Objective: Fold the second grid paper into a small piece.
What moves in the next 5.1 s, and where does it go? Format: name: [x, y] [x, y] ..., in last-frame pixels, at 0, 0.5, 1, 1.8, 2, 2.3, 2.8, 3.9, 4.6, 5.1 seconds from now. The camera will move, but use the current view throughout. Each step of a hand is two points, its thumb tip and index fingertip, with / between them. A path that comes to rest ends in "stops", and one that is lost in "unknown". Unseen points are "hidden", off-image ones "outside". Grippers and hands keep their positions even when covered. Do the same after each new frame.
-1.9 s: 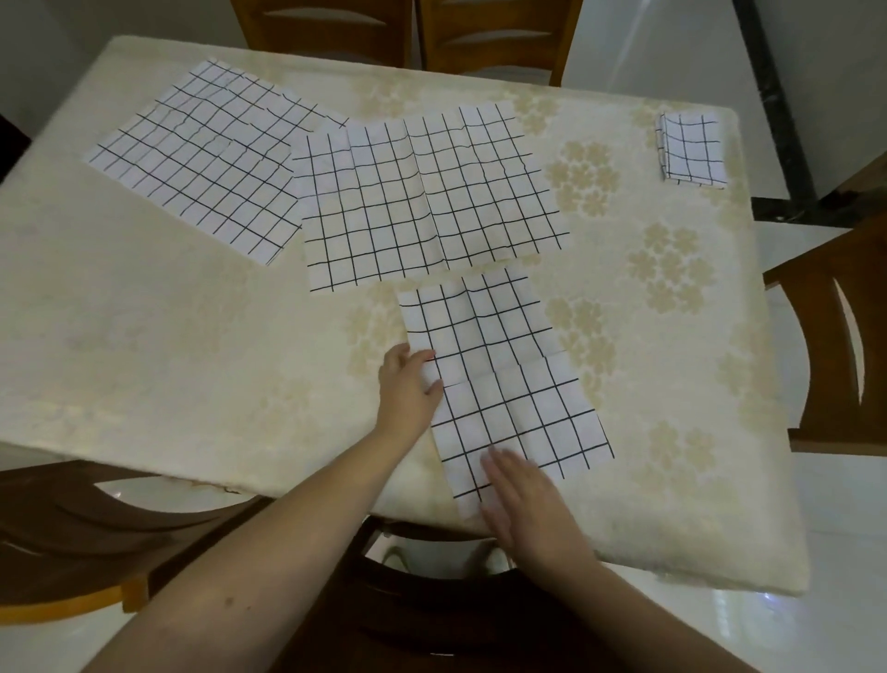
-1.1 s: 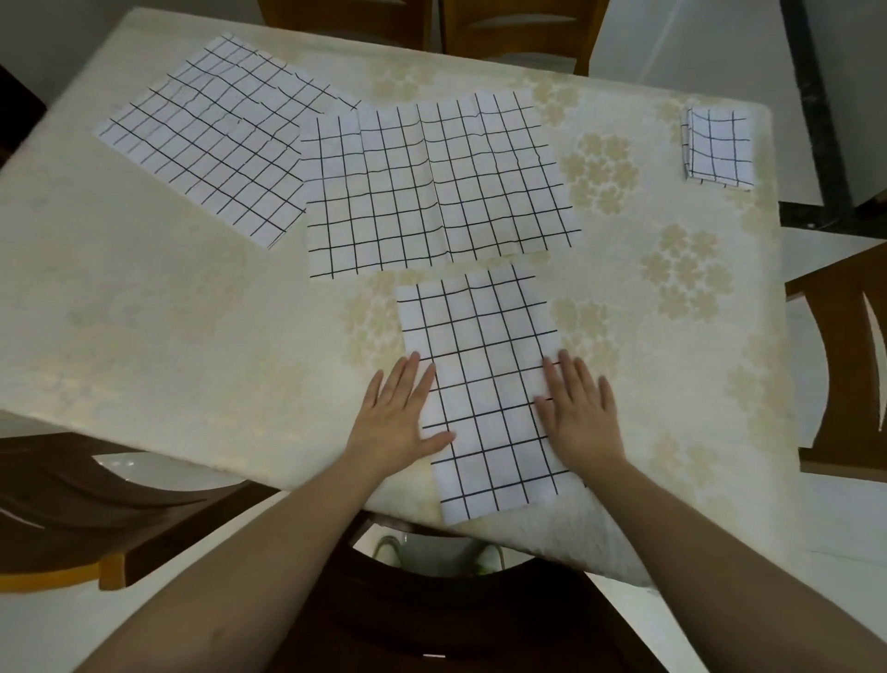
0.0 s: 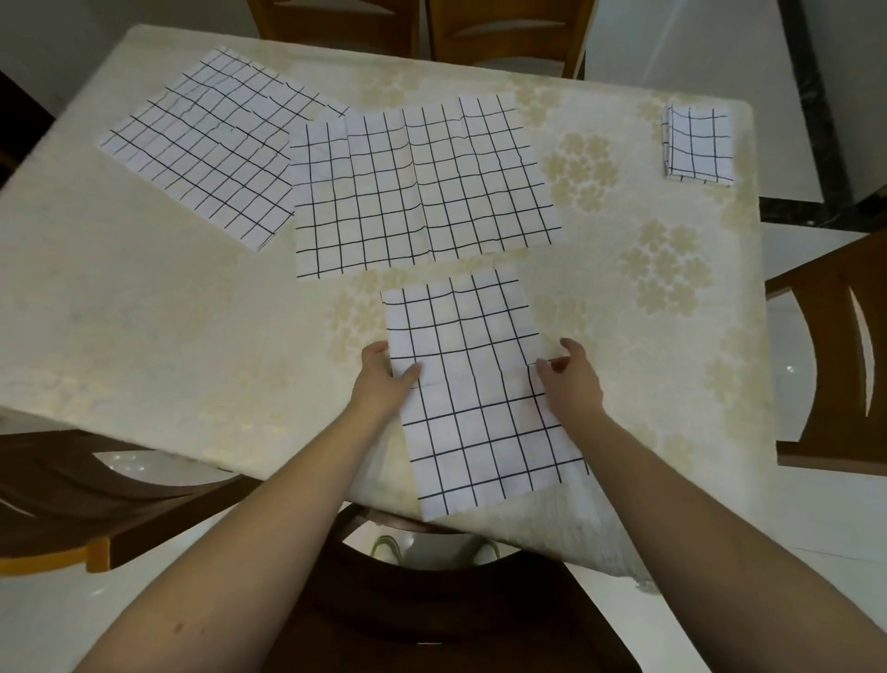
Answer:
white grid paper: [474, 383] [461, 393] [466, 412] [466, 441] [457, 439] [470, 440] [469, 440] [495, 436] [503, 447] [499, 454]
left hand: [420, 364]/[385, 345] [405, 402]/[376, 338] [388, 393]/[383, 373] [404, 392]/[384, 383] [401, 415]/[390, 391] [401, 422]/[395, 400] [407, 428]/[400, 420] [495, 480]/[502, 462] [483, 498]/[478, 449] [481, 500]/[477, 450]
right hand: [539, 359]/[558, 342] [521, 361]/[535, 349] [543, 395]/[544, 379] [538, 393]/[555, 369] [491, 409]/[500, 372] [431, 430]/[444, 387] [523, 436]/[542, 394] [528, 406]/[522, 403] [537, 424]/[558, 400] [486, 434]/[474, 400]

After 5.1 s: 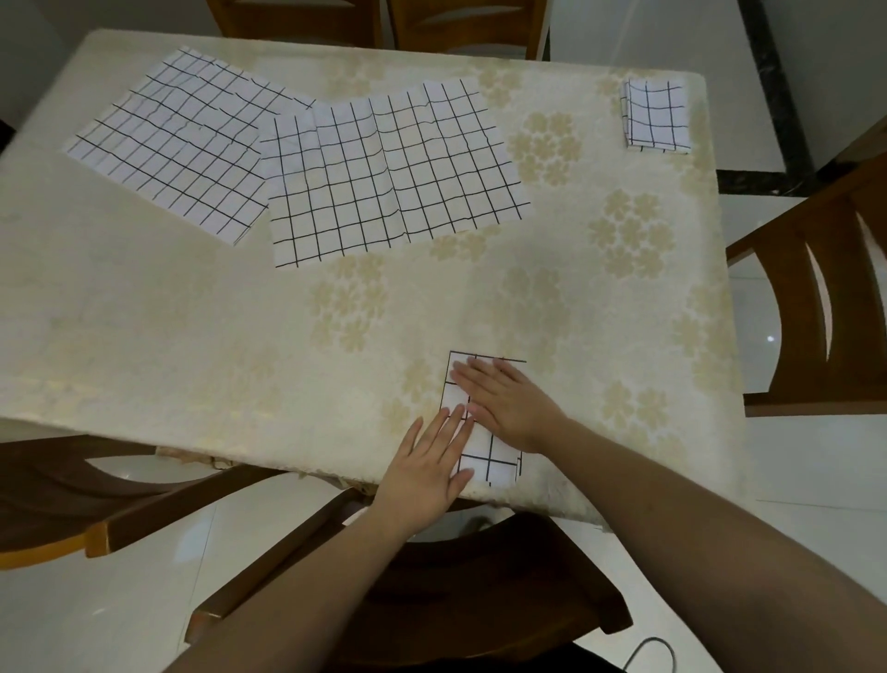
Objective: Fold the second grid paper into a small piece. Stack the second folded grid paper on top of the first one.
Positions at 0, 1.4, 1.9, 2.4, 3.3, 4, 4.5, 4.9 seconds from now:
white grid paper: [484, 420] [538, 416] [544, 477] [558, 652] outside outside outside outside
left hand: [469, 466]/[462, 419] [447, 393]/[453, 395] [498, 463]/[496, 450] [482, 608]/[492, 598] outside outside outside outside
right hand: [469, 401]/[457, 372] [561, 429]/[552, 419] [602, 488]/[589, 464] [641, 663]/[616, 653] outside outside outside outside

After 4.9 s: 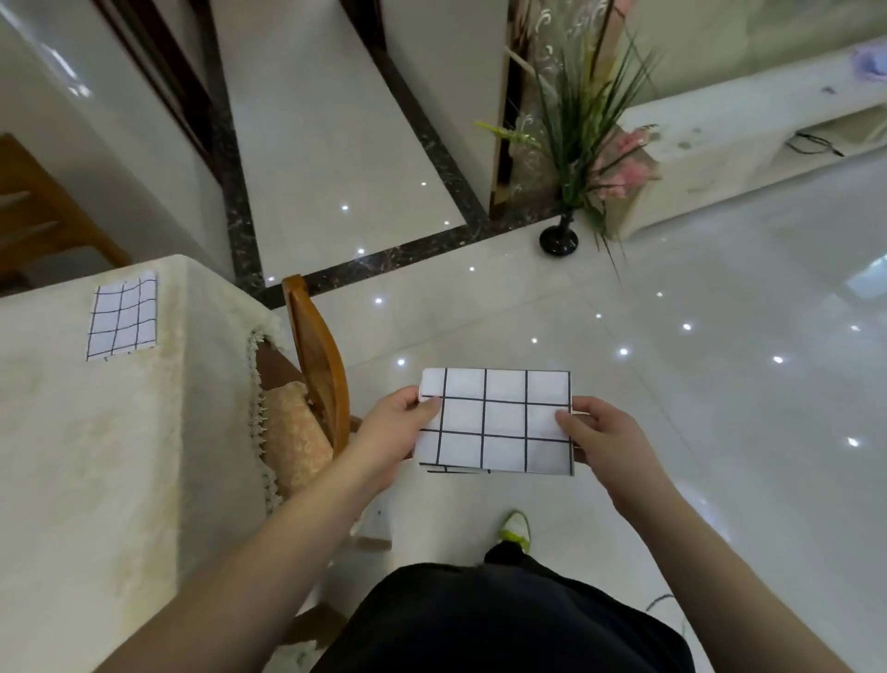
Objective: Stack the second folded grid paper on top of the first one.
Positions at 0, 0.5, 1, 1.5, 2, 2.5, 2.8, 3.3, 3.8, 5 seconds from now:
white grid paper: [495, 420] [483, 309] [404, 220] [343, 166] [273, 160] [177, 221] [149, 267] [131, 320] [129, 319] [141, 325]
left hand: [439, 397]/[448, 395] [434, 298]/[438, 296] [356, 212]/[363, 213] [303, 168]/[305, 171] [244, 172]/[244, 176] [147, 248]/[158, 243] [118, 295]/[133, 298] [104, 352]/[107, 368] [104, 352]/[99, 369] [122, 311]/[88, 364]
right hand: [560, 411]/[551, 408] [535, 284]/[527, 288] [442, 193]/[436, 198] [369, 132]/[361, 135] [283, 123]/[279, 127] [177, 187]/[174, 194] [146, 232]/[150, 238] [122, 289]/[124, 286] [115, 287]/[119, 285] [127, 302]/[110, 311]

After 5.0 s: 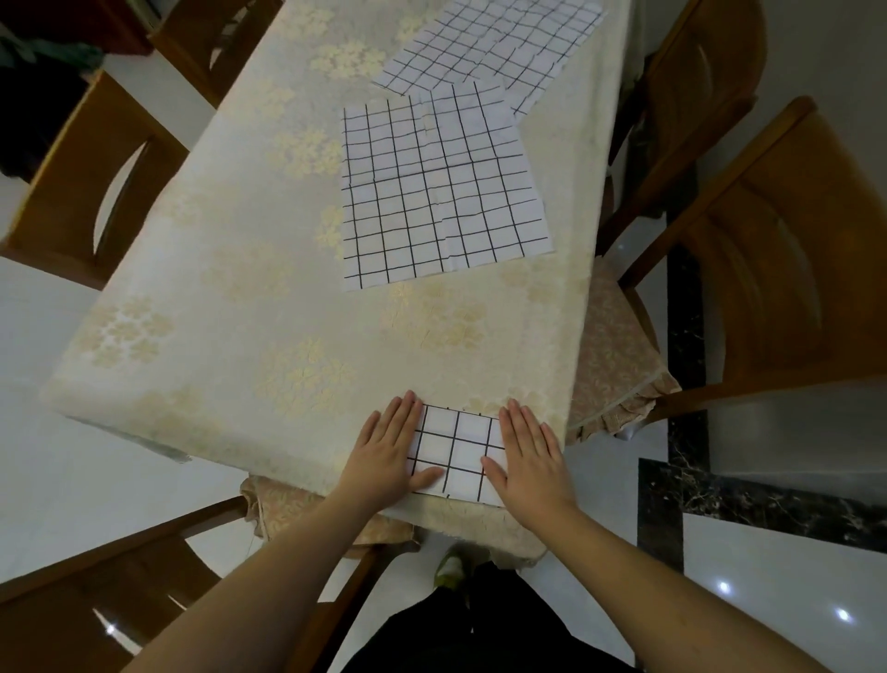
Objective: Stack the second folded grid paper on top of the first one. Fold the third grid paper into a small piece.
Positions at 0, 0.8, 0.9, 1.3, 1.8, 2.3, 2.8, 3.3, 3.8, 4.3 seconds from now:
white grid paper: [438, 180] [438, 180] [438, 180] [436, 178] [423, 231] [420, 263] [425, 267] [428, 269] [424, 260] [426, 222]
left hand: [443, 464]/[413, 400] [402, 332]/[391, 296] [417, 322]/[406, 290] [424, 305]/[412, 278] [405, 376]/[394, 340] [374, 384]/[369, 367] [355, 294]/[355, 271] [362, 264]/[360, 261] [348, 243]/[350, 244] [311, 181]/[325, 164]
right hand: [487, 458]/[510, 422] [475, 324]/[487, 295] [471, 318]/[483, 292] [467, 317]/[482, 292] [467, 351]/[480, 322] [485, 356]/[494, 322] [482, 266]/[482, 249] [465, 248]/[466, 242] [468, 225]/[471, 229] [506, 152]/[491, 139]

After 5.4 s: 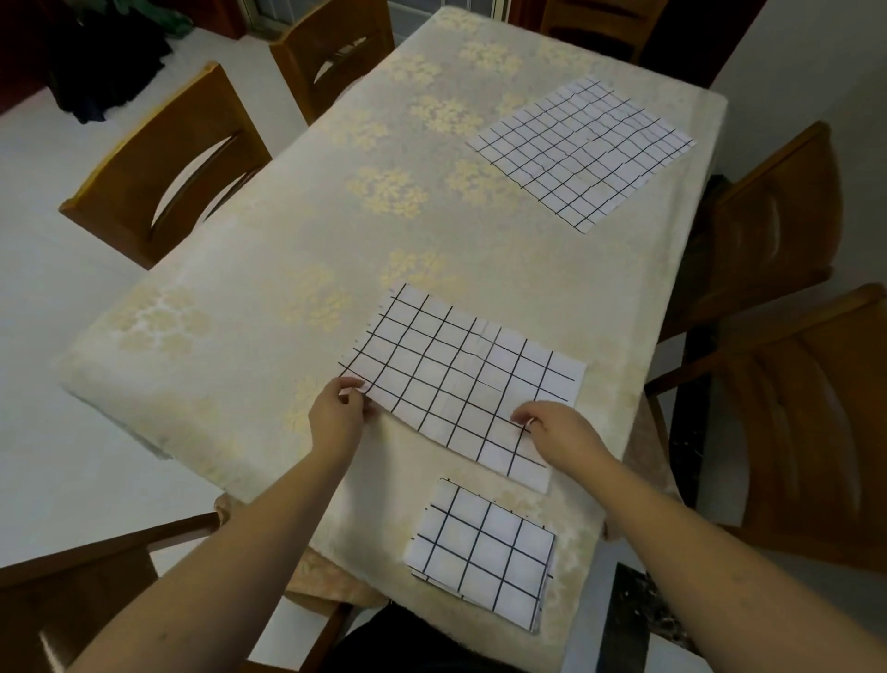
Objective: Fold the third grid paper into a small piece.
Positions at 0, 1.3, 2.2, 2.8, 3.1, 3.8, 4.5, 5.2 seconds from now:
white grid paper: [462, 383] [460, 381] [511, 391] [522, 404] [521, 407] [523, 409] [523, 407] [515, 405]
left hand: [351, 395]/[366, 385] [387, 383]/[389, 405] [474, 441]/[495, 407] [489, 420]/[495, 387] [489, 422]/[493, 390] [479, 381]/[476, 356] [486, 374]/[478, 361] [484, 361]/[485, 338]
right hand: [540, 420]/[513, 415] [481, 330]/[492, 318] [571, 339]/[567, 341] [577, 391]/[593, 360] [550, 402]/[560, 370] [569, 425]/[587, 409] [562, 423]/[587, 410] [575, 415]/[569, 403]

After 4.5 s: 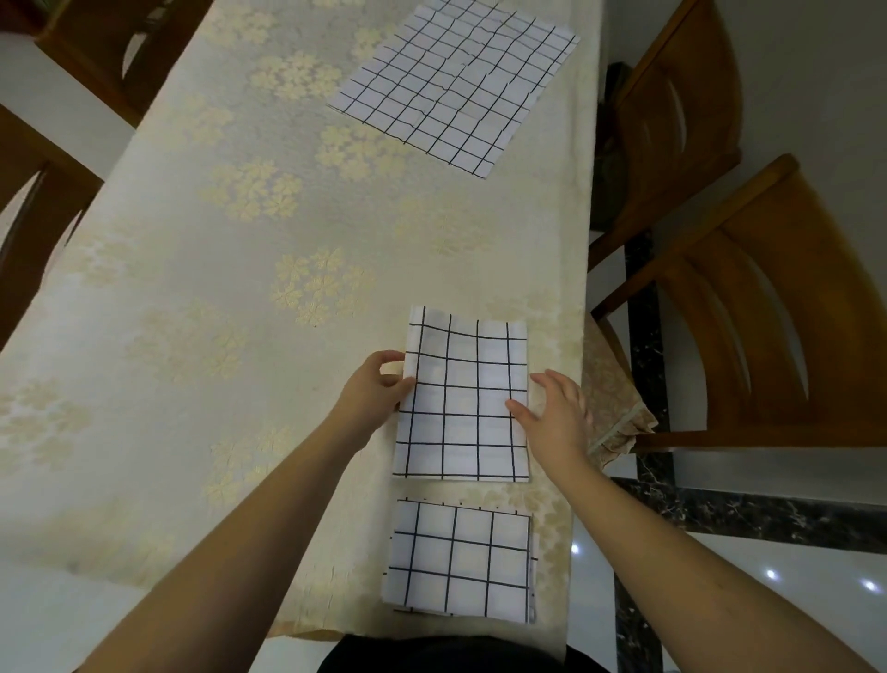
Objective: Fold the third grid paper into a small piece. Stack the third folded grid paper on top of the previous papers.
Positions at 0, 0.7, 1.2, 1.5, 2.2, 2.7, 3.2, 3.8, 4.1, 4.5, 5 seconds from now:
white grid paper: [464, 394] [448, 404] [464, 427] [468, 411] [488, 466] [504, 491] [484, 553] [462, 556] [464, 556] [453, 556] [453, 556]
left hand: [414, 375]/[403, 361] [397, 372]/[392, 345] [409, 400]/[382, 352] [405, 418]/[397, 383] [401, 425]/[407, 439] [428, 478]/[428, 467] [409, 550]/[416, 556] [399, 551]/[384, 536] [397, 553]/[377, 526] [443, 566]/[434, 509] [430, 580]/[401, 495]
right hand: [508, 398]/[531, 374] [514, 393]/[505, 381] [521, 409]/[545, 372] [527, 428]/[522, 411] [579, 417]/[557, 404] [569, 478]/[560, 468] [541, 564]/[541, 548] [515, 563]/[528, 553] [517, 562]/[543, 531] [469, 550]/[474, 504] [487, 566]/[521, 514]

